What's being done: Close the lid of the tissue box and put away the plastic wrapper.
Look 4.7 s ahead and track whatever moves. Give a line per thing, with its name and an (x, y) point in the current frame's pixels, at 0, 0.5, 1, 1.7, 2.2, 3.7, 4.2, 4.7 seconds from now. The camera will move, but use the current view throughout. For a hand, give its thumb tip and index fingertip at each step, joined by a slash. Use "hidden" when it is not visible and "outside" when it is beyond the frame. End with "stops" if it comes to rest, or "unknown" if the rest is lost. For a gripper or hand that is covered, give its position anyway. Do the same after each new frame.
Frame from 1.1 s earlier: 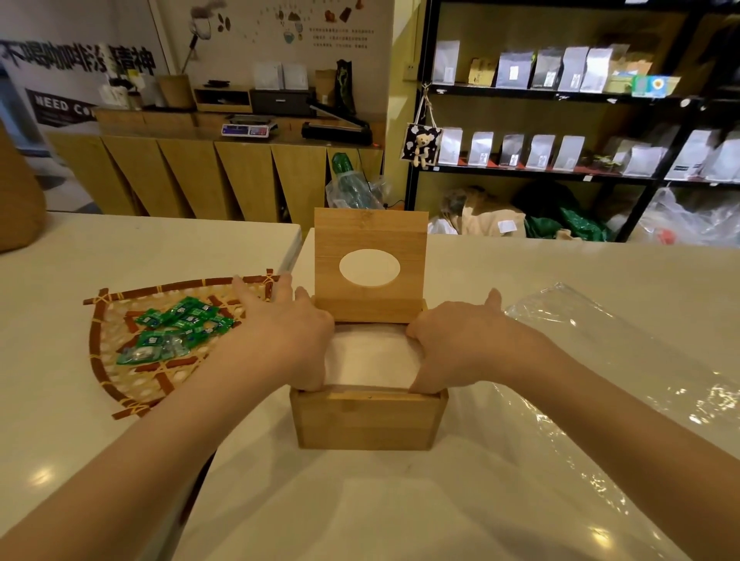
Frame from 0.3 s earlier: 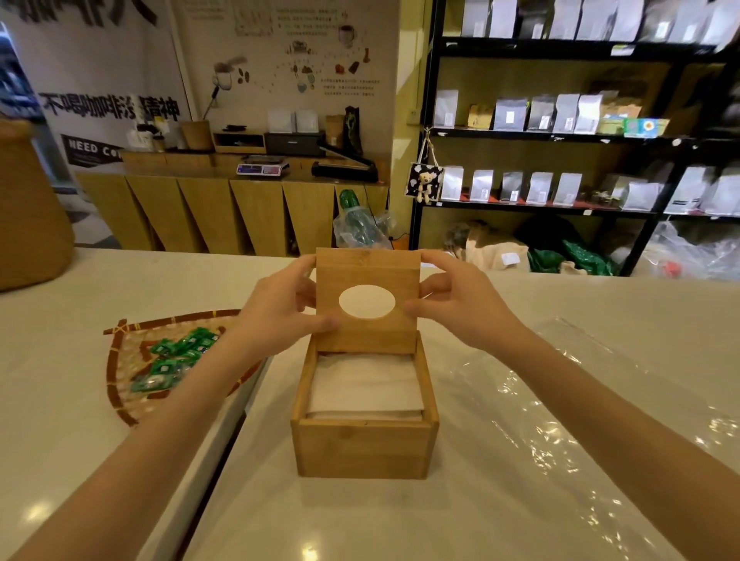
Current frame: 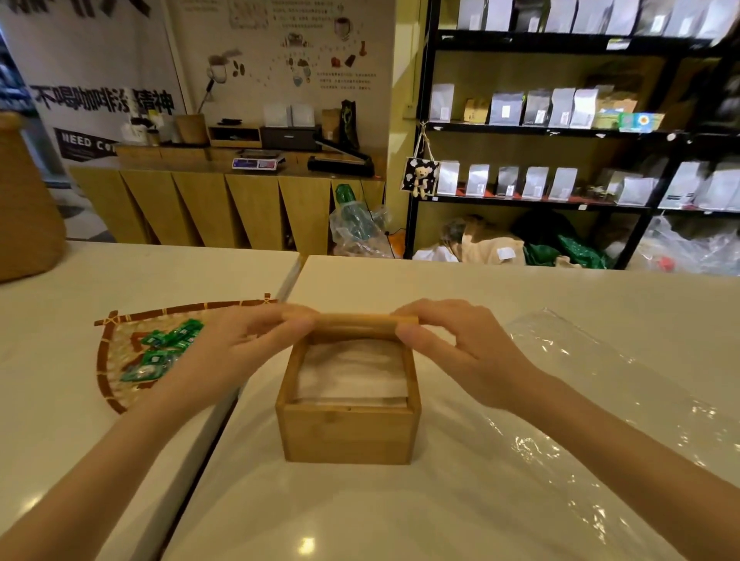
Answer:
wooden tissue box lid with oval hole: (356, 324) (349, 362) stops
clear plastic wrapper: (601, 411) (601, 411) (631, 482) (595, 424) (617, 420) (666, 274) (623, 292) (601, 291)
left hand: (323, 315)/(341, 310) (343, 437)/(346, 341) (628, 513)/(538, 478) (544, 404)/(495, 388) (541, 361)/(506, 318) (680, 260)/(584, 224) (573, 253)/(578, 262) (545, 244)/(539, 238)
right hand: (399, 321)/(381, 323) (408, 407)/(373, 355) (647, 369)/(629, 354) (686, 382)/(690, 370) (726, 368)/(732, 341) outside/(730, 234) (694, 262)/(676, 249) (695, 261)/(699, 212)

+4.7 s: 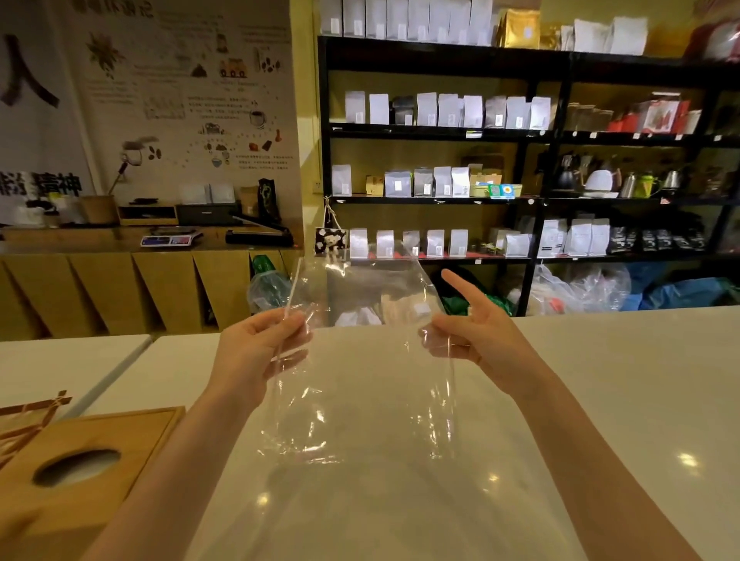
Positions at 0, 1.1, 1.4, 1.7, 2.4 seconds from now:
clear plastic wrapper: (364, 353) outside hidden hidden outside
left hand: (304, 314)/(307, 308) outside unknown
right hand: (430, 317)/(436, 274) (358, 397)/(350, 397) outside outside outside

